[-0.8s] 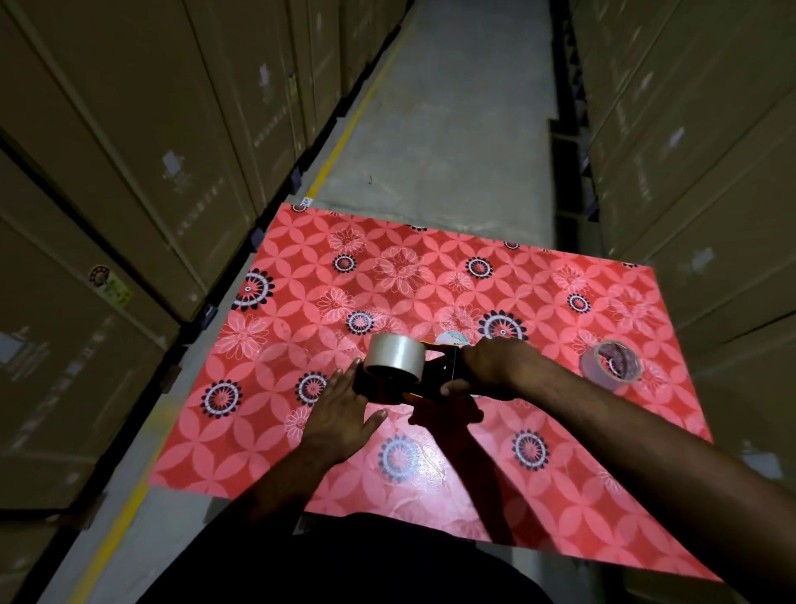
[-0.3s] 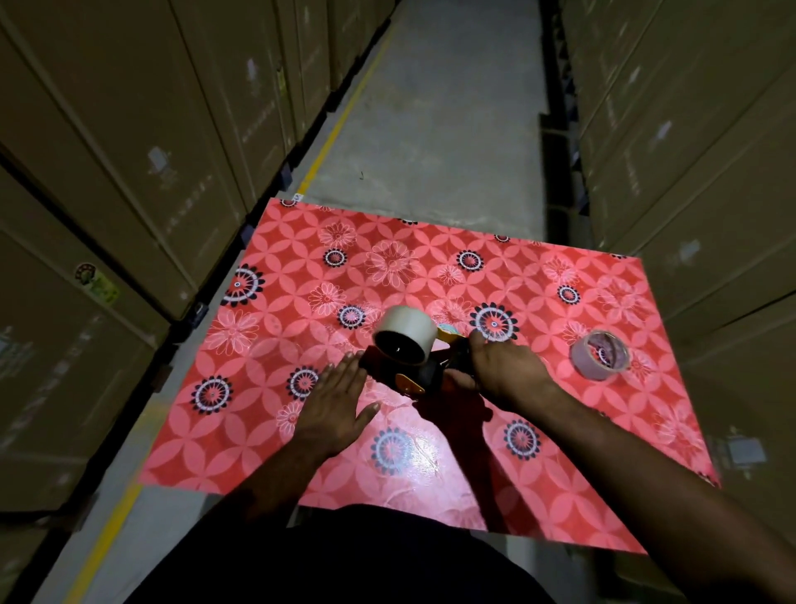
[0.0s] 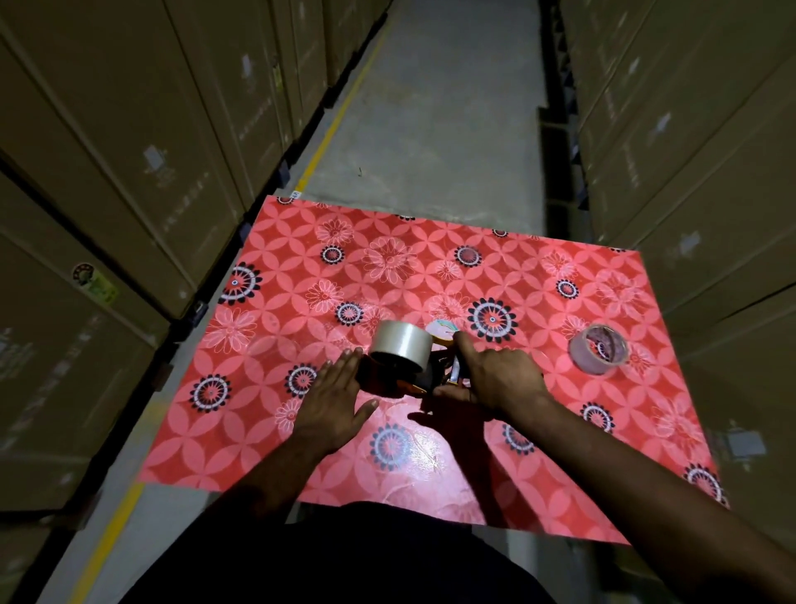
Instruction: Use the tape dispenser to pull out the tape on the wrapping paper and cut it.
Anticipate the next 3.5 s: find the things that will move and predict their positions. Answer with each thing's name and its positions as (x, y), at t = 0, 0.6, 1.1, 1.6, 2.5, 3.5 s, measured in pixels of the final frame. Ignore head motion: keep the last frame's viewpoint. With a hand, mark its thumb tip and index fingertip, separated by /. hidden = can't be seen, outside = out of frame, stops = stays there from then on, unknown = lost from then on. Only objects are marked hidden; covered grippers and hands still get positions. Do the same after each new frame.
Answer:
handheld tape dispenser with tape roll: (417, 361) (423, 359) (417, 335) (498, 289) (463, 346) (456, 342)
left hand: (375, 397)/(359, 358) (374, 398)/(360, 356) (374, 399)/(364, 359) (376, 399)/(375, 364) (374, 399)/(374, 360) (363, 401)/(372, 380)
right hand: (435, 389)/(463, 341) (438, 379)/(454, 336) (434, 335)/(444, 301) (507, 297)/(530, 265) (473, 340)/(446, 388) (462, 367)/(474, 364)

